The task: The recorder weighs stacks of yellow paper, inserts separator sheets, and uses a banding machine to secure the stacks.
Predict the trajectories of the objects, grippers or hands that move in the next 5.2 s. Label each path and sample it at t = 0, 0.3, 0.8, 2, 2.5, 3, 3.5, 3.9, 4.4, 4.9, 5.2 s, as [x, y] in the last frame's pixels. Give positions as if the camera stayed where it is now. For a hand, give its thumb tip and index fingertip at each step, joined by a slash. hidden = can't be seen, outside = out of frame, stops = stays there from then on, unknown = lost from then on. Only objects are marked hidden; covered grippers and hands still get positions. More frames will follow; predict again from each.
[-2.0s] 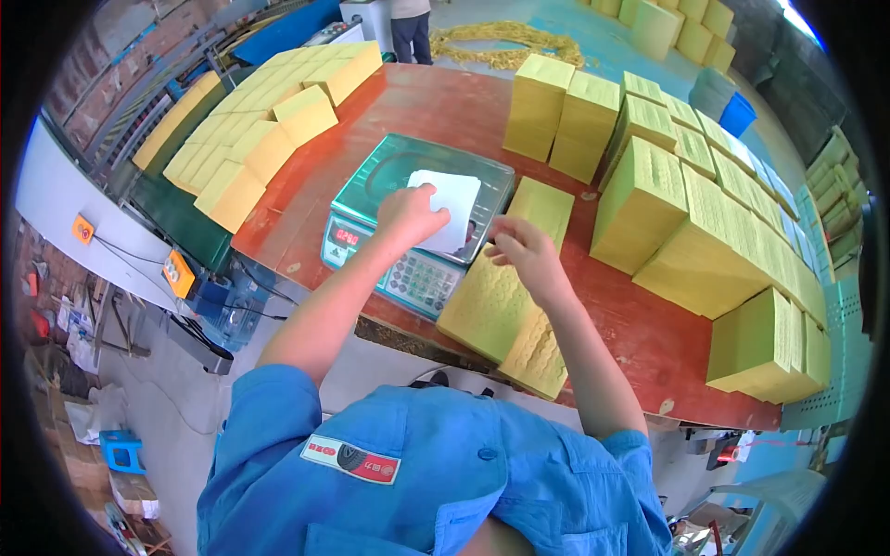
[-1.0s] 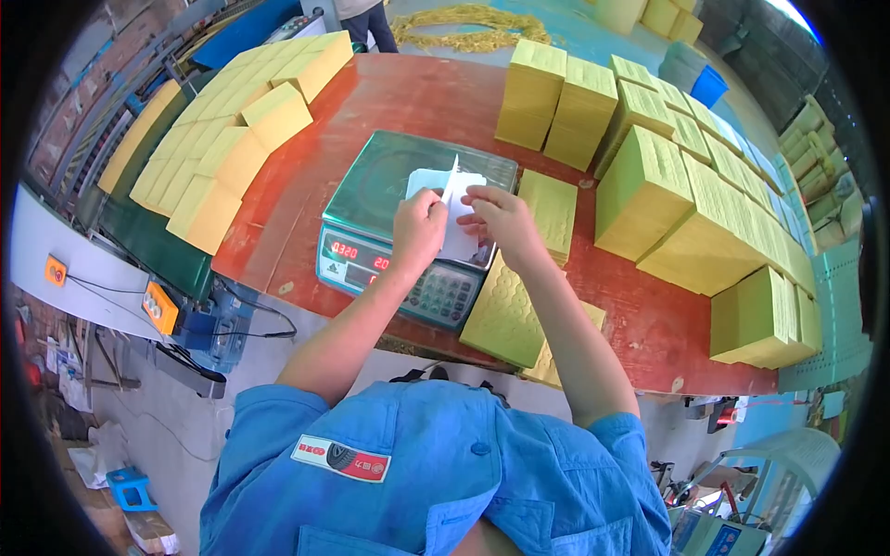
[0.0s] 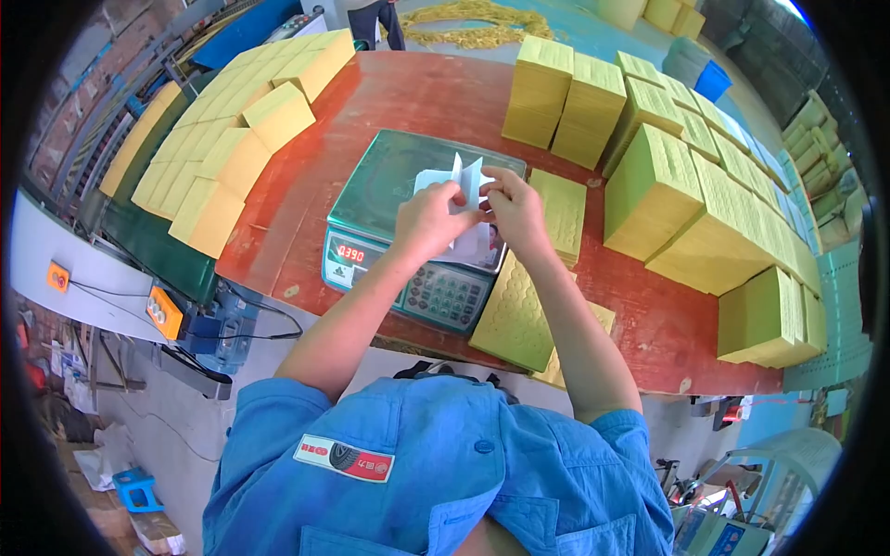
yellow paper stack: [756, 318] [756, 318] [756, 318] [756, 318] [756, 318] [756, 318] [756, 318] [756, 318] [751, 331] [706, 371] [710, 369]
white separator sheet: [456, 188] [454, 185] [447, 186] [633, 224] [781, 287] [773, 290] [769, 296] [771, 300] [759, 304] [750, 373] [745, 361]
white separator sheet: [471, 185] [469, 186] [477, 211] [662, 306] [686, 353] [691, 356] [692, 356] [694, 356] [725, 379] [685, 419] [685, 402]
left hand: [483, 217]/[457, 208] [484, 217]/[455, 207] [467, 213]/[453, 204] [602, 225]/[611, 226] [778, 271]/[774, 272] [777, 287]/[768, 258] [771, 293]/[767, 254] [772, 284]/[772, 265] [771, 298]/[771, 274] [757, 365]/[767, 351] [752, 354]/[769, 335]
right hand: [493, 193]/[482, 173] [495, 194]/[483, 170] [507, 195]/[503, 177] [675, 310]/[675, 320] [692, 352]/[693, 360] [692, 353]/[694, 360] [692, 354]/[694, 360] [693, 355]/[695, 361] [725, 383]/[729, 370] [686, 420]/[687, 404] [681, 407]/[681, 393]

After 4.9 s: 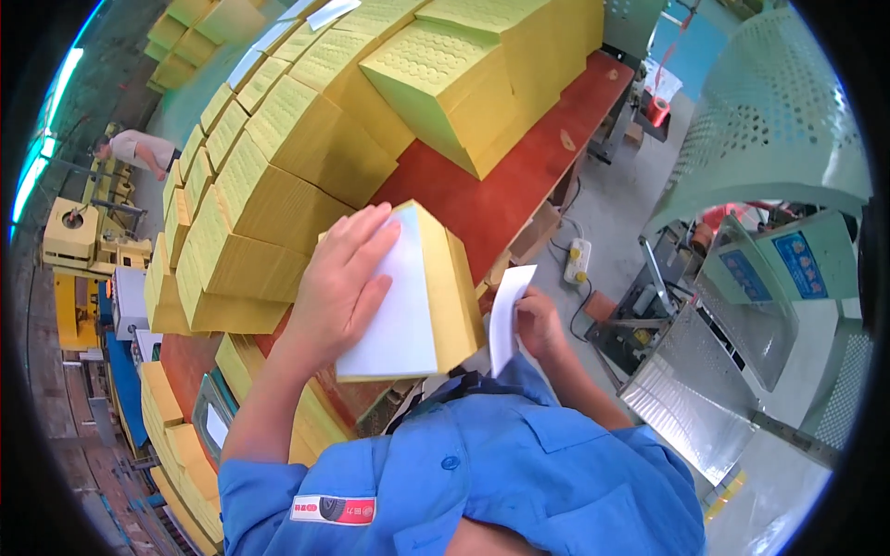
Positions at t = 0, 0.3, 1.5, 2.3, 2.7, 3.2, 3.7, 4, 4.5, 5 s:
yellow paper stack: [424, 292] [419, 290] [691, 426] [696, 426] [699, 428] [698, 431] [692, 429] [720, 414] [729, 404] [722, 392]
white separator sheet: [389, 299] [375, 292] [682, 410] [686, 385] [692, 386] hidden hidden hidden hidden hidden
white separator sheet: [506, 314] [473, 313] [713, 448] [715, 456] [718, 455] [730, 439] hidden hidden hidden hidden
left hand: [388, 273]/[393, 222] [366, 276]/[354, 223] [692, 415]/[700, 390] [685, 401]/[682, 385] [689, 407]/[685, 387] [686, 407]/[681, 388] [684, 392]/[676, 389] [691, 405]/[697, 385] [706, 401]/[711, 380] [719, 353]/[699, 359]
right hand: [515, 308]/[498, 291] [481, 316]/[470, 301] [722, 450]/[720, 435] [725, 454]/[724, 440] [731, 452]/[728, 438] [730, 448]/[732, 434] [727, 445]/[727, 434] [743, 441]/[747, 438] [748, 433]/[752, 418] [754, 415]/[739, 414]

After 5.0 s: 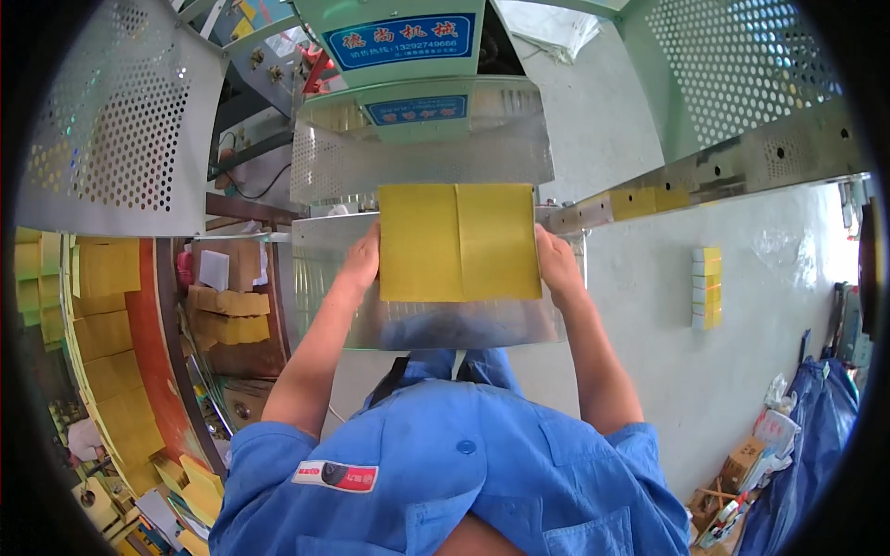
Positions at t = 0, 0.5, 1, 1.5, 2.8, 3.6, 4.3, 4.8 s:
yellow paper stack: [458, 242] [451, 242] [478, 204] [474, 188] [471, 189] [437, 270] [433, 270] [521, 358]
white separator sheet: hidden hidden hidden hidden [536, 168] [508, 257] [498, 246] [572, 357]
left hand: [374, 222]/[391, 238] [363, 229]/[391, 227] [395, 202]/[412, 186] [410, 190]/[416, 172] [421, 186]/[433, 178] [357, 285]/[357, 281] [354, 252]/[374, 252] [482, 312]/[490, 309]
right hand: [538, 227]/[522, 241] [539, 242]/[525, 226] [556, 203]/[540, 184] [547, 186]/[533, 167] [536, 187]/[522, 179] [528, 274]/[526, 263] [507, 244]/[501, 251] [575, 356]/[567, 345]

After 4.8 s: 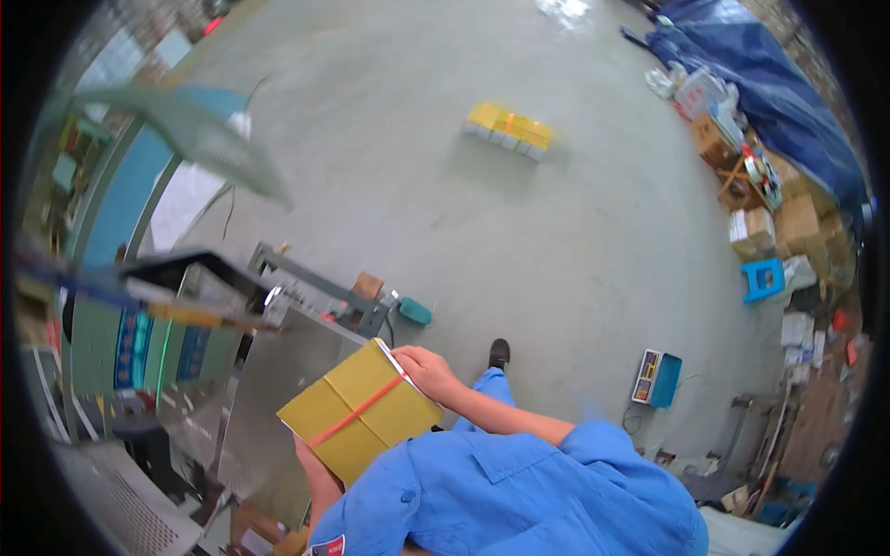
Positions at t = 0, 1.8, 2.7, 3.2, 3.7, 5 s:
yellow paper stack: [360, 410] [571, 151] [559, 151] [559, 147] [559, 147] hidden
white separator sheet: [395, 361] [576, 143] [559, 144] [560, 142] hidden hidden
left hand: [300, 421]/[313, 408] [555, 167]/[559, 168] [553, 165]/[548, 174] [516, 236]/[501, 248] [649, 280]/[648, 286] [584, 514]/[581, 507]
right hand: [400, 356]/[393, 354] [575, 146]/[571, 150] [575, 154]/[569, 160] [622, 193]/[620, 196] [569, 150]/[568, 155] [417, 501]/[417, 499]

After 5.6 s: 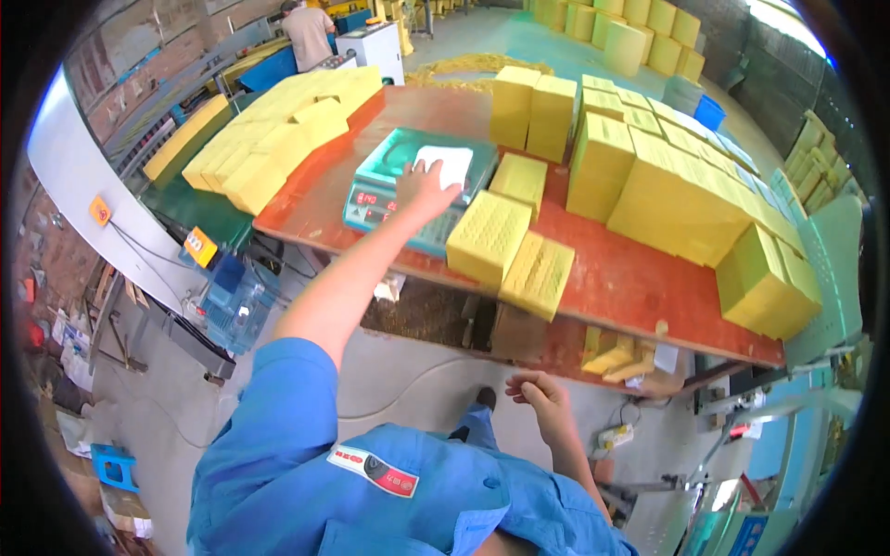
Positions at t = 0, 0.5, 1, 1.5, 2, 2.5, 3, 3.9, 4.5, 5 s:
white separator sheet: [444, 168] [441, 177] [430, 170] [436, 171] [440, 169] [437, 167] [438, 168] [397, 131] [470, 104] [732, 223]
white separator sheet: hidden hidden [449, 164] [449, 164] [447, 162] [443, 153] [445, 151] [444, 141] [521, 122] [642, 214]
left hand: [457, 191]/[438, 165] [458, 176]/[436, 157] [427, 161]/[426, 172] [434, 163]/[428, 174] [444, 162]/[445, 159] [446, 154]/[444, 163] [446, 155]/[445, 164] [377, 135]/[378, 134] [450, 118]/[453, 93] [708, 260]/[724, 231]
right hand: [526, 386]/[514, 379] [519, 246]/[506, 244] [476, 169]/[474, 165] [473, 167]/[471, 167] [469, 170]/[463, 166] [460, 168]/[451, 164] [460, 162]/[453, 162] [468, 153]/[475, 162] [538, 169]/[543, 166] [647, 260]/[647, 234]

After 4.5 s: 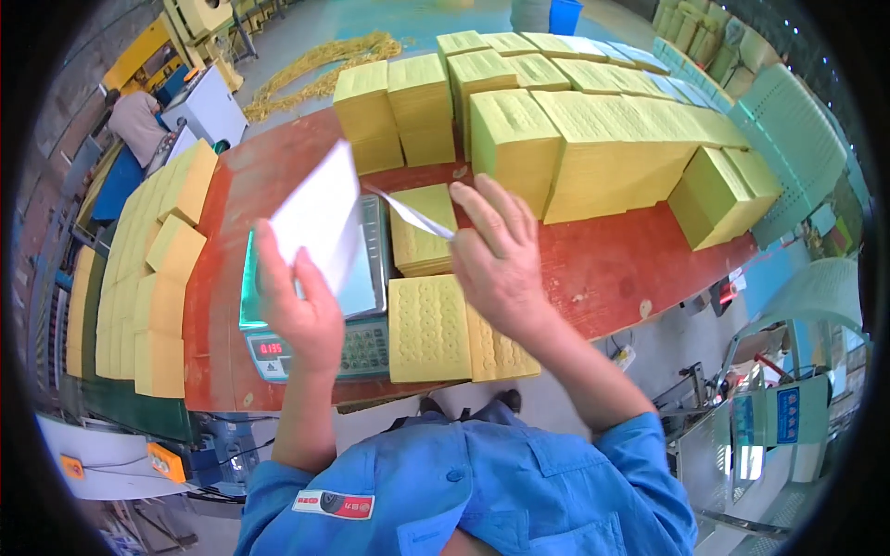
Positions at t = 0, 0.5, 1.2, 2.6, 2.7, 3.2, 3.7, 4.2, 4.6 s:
yellow paper stack: [708, 197] [708, 197] [708, 197] [708, 197] [708, 197] [708, 197] [702, 210] [698, 264] [687, 249]
white separator sheet: [320, 222] [709, 197] [705, 183] [718, 176] [718, 176] [717, 174] [720, 185] [733, 238] [710, 226]
white separator sheet: [413, 215] [618, 252] [687, 281] [688, 271] [688, 271] [701, 268] [712, 250] [702, 314] [697, 305]
left hand: [304, 251]/[284, 217] [693, 252]/[704, 212] [689, 179]/[691, 165] [706, 161]/[699, 153] [706, 162]/[699, 154] [711, 146]/[706, 138] [715, 172]/[711, 163] [725, 229]/[732, 223] [706, 216]/[699, 191]
right hand: [460, 250]/[466, 246] [625, 280]/[617, 251] [683, 300]/[683, 292] [685, 279]/[684, 274] [685, 279]/[685, 274] [700, 274]/[699, 268] [712, 259]/[711, 249] [698, 312]/[696, 313] [688, 313]/[683, 300]

